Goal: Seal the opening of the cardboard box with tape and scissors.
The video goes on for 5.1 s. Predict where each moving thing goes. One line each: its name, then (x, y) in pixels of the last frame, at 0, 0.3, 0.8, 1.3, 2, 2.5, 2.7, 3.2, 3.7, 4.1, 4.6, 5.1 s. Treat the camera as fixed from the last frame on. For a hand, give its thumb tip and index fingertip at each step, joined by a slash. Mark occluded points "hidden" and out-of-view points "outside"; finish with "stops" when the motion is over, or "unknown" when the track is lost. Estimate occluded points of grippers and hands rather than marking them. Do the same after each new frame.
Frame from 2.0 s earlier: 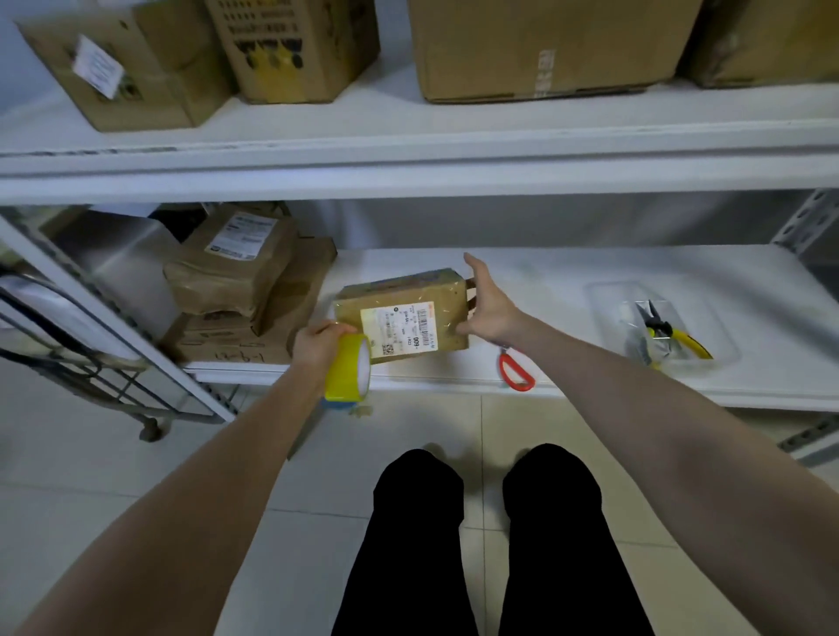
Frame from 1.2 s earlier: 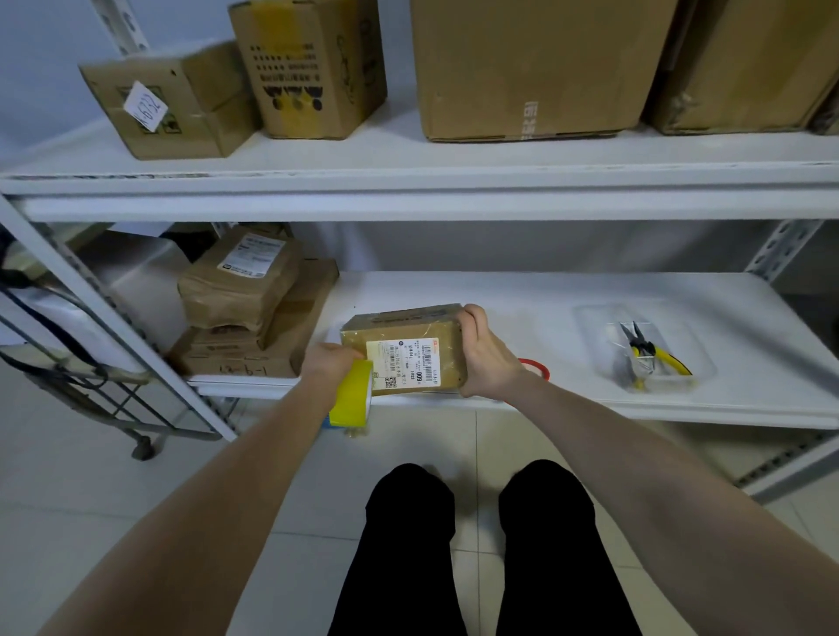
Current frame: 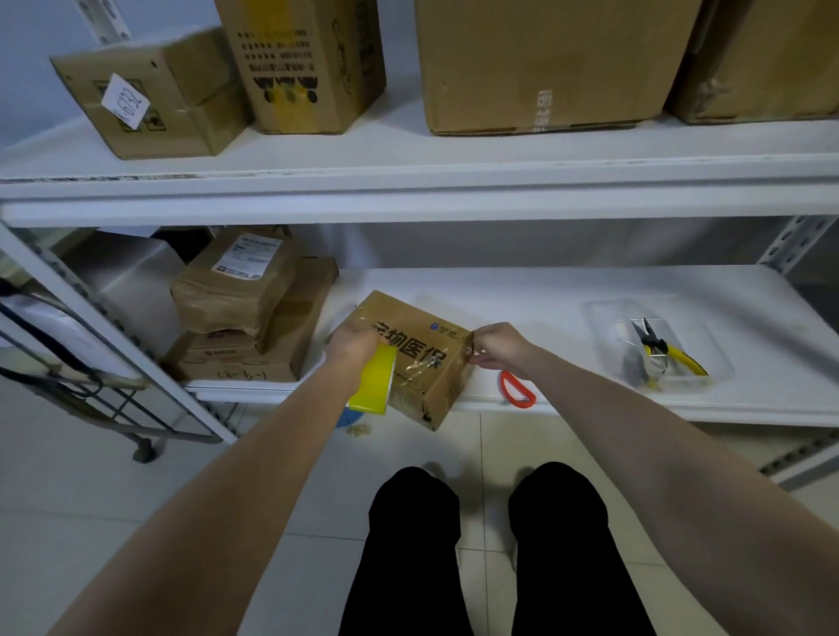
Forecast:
small cardboard box with Chinese lettering: (409, 357) (407, 357) (401, 352) (420, 345) (414, 336) (414, 336) (414, 336) (414, 336) (414, 336) (414, 336) (414, 336) (424, 330)
yellow tape roll: (374, 379) (376, 376) (419, 365) (399, 408) (413, 414) (444, 397) (442, 391) (439, 383) (422, 425) (415, 423) stops
left hand: (385, 342)/(381, 333) (390, 338)/(379, 332) (433, 326)/(421, 324) (414, 365)/(419, 372) (445, 381)/(429, 365) (451, 353)/(451, 359) (459, 371)/(452, 357) (456, 352)/(445, 353) (429, 380)/(430, 386) (429, 380)/(418, 382) (431, 377)/(415, 385) (417, 371)/(420, 353)
right hand: (474, 350)/(468, 349) (465, 338)/(468, 345) (451, 328)/(467, 351) (461, 352)/(475, 360) (421, 360)/(421, 362) (444, 336)/(441, 342) (459, 332)/(457, 339) (456, 338)/(459, 342) (444, 333)/(442, 333) (432, 335)/(430, 335) (433, 340)/(433, 339) (433, 352)/(433, 350)

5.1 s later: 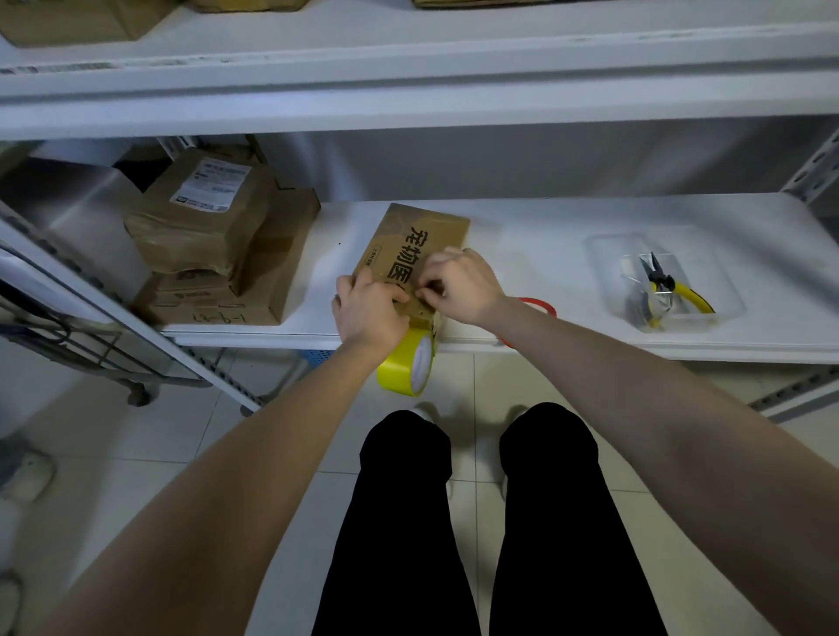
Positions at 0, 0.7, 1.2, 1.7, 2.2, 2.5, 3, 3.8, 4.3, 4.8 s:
yellow tape roll: (406, 361) (404, 360) (396, 365) (394, 381) (401, 375) (400, 374) (402, 377) (399, 378) (401, 382) (385, 387)
red-handled scissors: (531, 308) (531, 308) (531, 308) (531, 308) (531, 308) (508, 308) (531, 329) (483, 362) (453, 353) (451, 354)
left hand: (404, 311)/(407, 292) (432, 323)/(401, 317) (419, 327)/(402, 319) (408, 343)/(398, 335) (404, 340)/(402, 343) (408, 337)/(405, 342) (399, 340)/(405, 342) (400, 336)/(395, 332) (412, 346)/(400, 333) (413, 345)/(394, 328)
right hand: (422, 291)/(421, 289) (414, 320)/(416, 292) (415, 320)/(426, 302) (407, 331)/(426, 288) (412, 310)/(423, 282) (503, 318)/(525, 306) (515, 330)/(539, 343) (456, 360)/(495, 372) (427, 351)/(460, 364) (429, 364)/(457, 368)

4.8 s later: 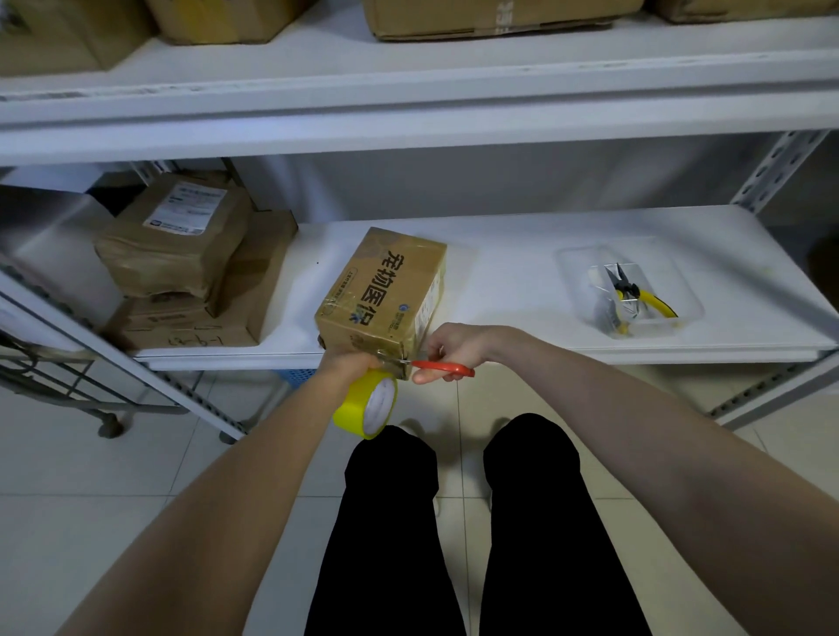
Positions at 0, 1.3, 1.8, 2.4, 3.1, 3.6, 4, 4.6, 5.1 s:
small cardboard box with Chinese lettering: (383, 296) (367, 297) (371, 295) (409, 296) stops
yellow tape roll: (366, 403) (343, 410) (336, 399) (343, 377) (361, 347) (358, 359) (342, 387) (360, 379) (367, 384)
red-handled scissors: (427, 366) (486, 312) stops
left hand: (392, 360)/(373, 344) (356, 361)/(351, 353) (352, 357)/(347, 354) (339, 336)/(343, 335) (360, 343)/(336, 314) (369, 341)/(338, 330) (353, 331)/(347, 339) (366, 334)/(364, 344) (363, 336)/(358, 349)
right hand: (407, 377)/(436, 381) (371, 325)/(383, 305) (381, 351)/(364, 300) (392, 323)/(402, 303) (377, 308)/(376, 319) (389, 316)/(377, 322) (380, 281)/(375, 290) (379, 278)/(384, 293) (375, 291)/(382, 296)

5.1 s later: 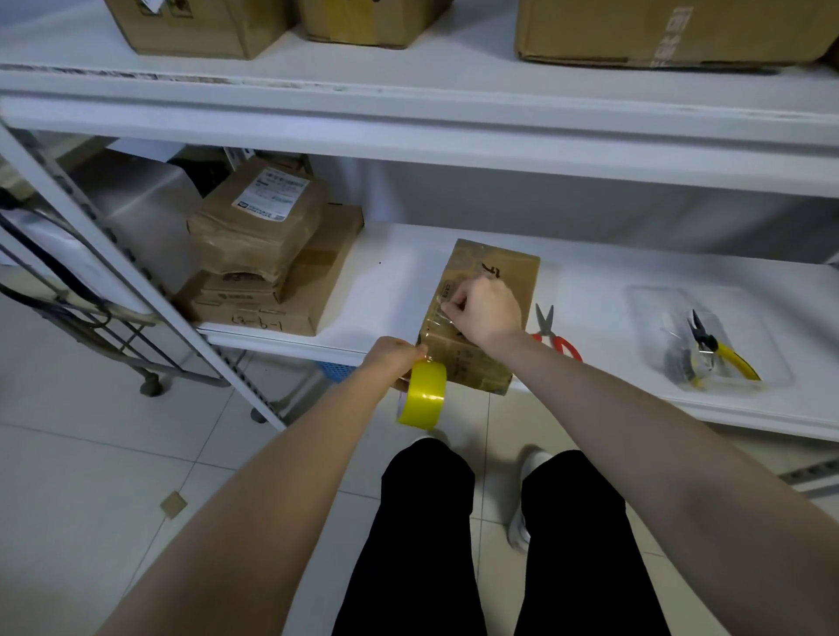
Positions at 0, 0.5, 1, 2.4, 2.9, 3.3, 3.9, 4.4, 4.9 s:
left hand: (426, 347)/(417, 358) (431, 319)/(432, 310) (431, 331)/(427, 304) (425, 364)/(410, 364) (426, 363)/(418, 366) (425, 357)/(413, 354) (422, 359)/(420, 361) (426, 362)/(424, 366) (429, 364)/(419, 363)
right hand: (445, 303)/(450, 309) (459, 304)/(467, 281) (452, 329)/(440, 302) (431, 333)/(457, 330) (424, 344)/(444, 299) (428, 348)/(449, 311) (438, 321)/(447, 287) (548, 351)/(568, 360) (559, 357)/(578, 370)

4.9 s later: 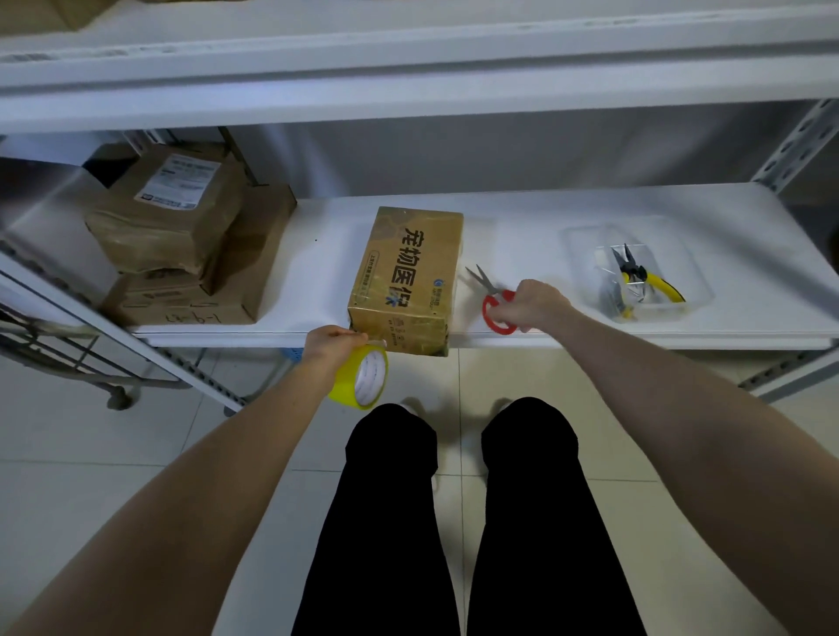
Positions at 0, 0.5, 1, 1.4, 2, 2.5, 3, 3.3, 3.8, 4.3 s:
yellow tape roll: (359, 376) (360, 375) (357, 379) (360, 382) (355, 385) (349, 401) (348, 392) (352, 390) (361, 392) (346, 391)
red-handled scissors: (493, 298) (486, 366) (408, 357) (391, 360) (394, 364) (391, 366) (449, 372) (479, 394) (514, 289) (492, 308)
left hand: (367, 334)/(358, 334) (362, 333)/(356, 335) (353, 339)/(353, 337) (356, 344)/(351, 340) (357, 345)/(348, 339) (361, 365)/(358, 362) (391, 347)/(354, 355) (387, 342)/(357, 350) (398, 353)/(366, 357) (375, 353)/(352, 353)
right hand: (493, 308)/(513, 317) (463, 355)/(497, 385) (383, 348)/(424, 373) (374, 354)/(409, 361) (378, 367)/(408, 362) (369, 368)/(403, 364) (446, 374)/(460, 356) (467, 404)/(491, 391) (519, 296)/(533, 302) (404, 314)/(397, 282)

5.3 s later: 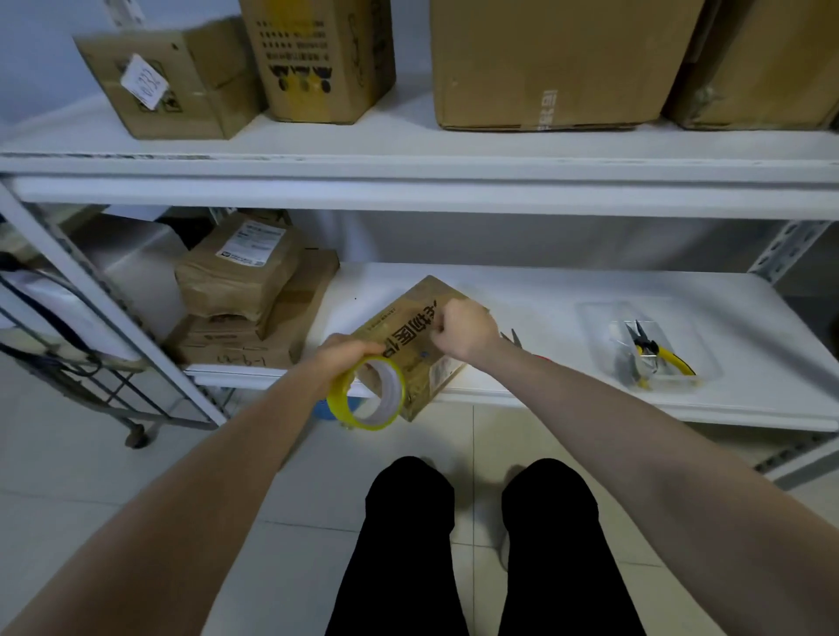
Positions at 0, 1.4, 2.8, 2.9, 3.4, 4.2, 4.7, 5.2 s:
small cardboard box with Chinese lettering: (419, 344) (445, 328) stops
yellow tape roll: (366, 392) (393, 368) (388, 402) (393, 402) (416, 381) (431, 427) stops
left hand: (386, 345)/(376, 357) (396, 323)/(391, 334) (389, 368)/(392, 365) (394, 368)/(397, 363) (429, 370)/(404, 335) (435, 389)/(431, 387) (424, 381)/(424, 389) (423, 380)/(422, 393)
right hand: (440, 333)/(443, 337) (446, 343)/(492, 327) (399, 367)/(401, 370) (405, 364)/(401, 372) (441, 335)/(443, 351) (424, 331)/(431, 335) (415, 334)/(424, 338) (410, 344)/(436, 312)

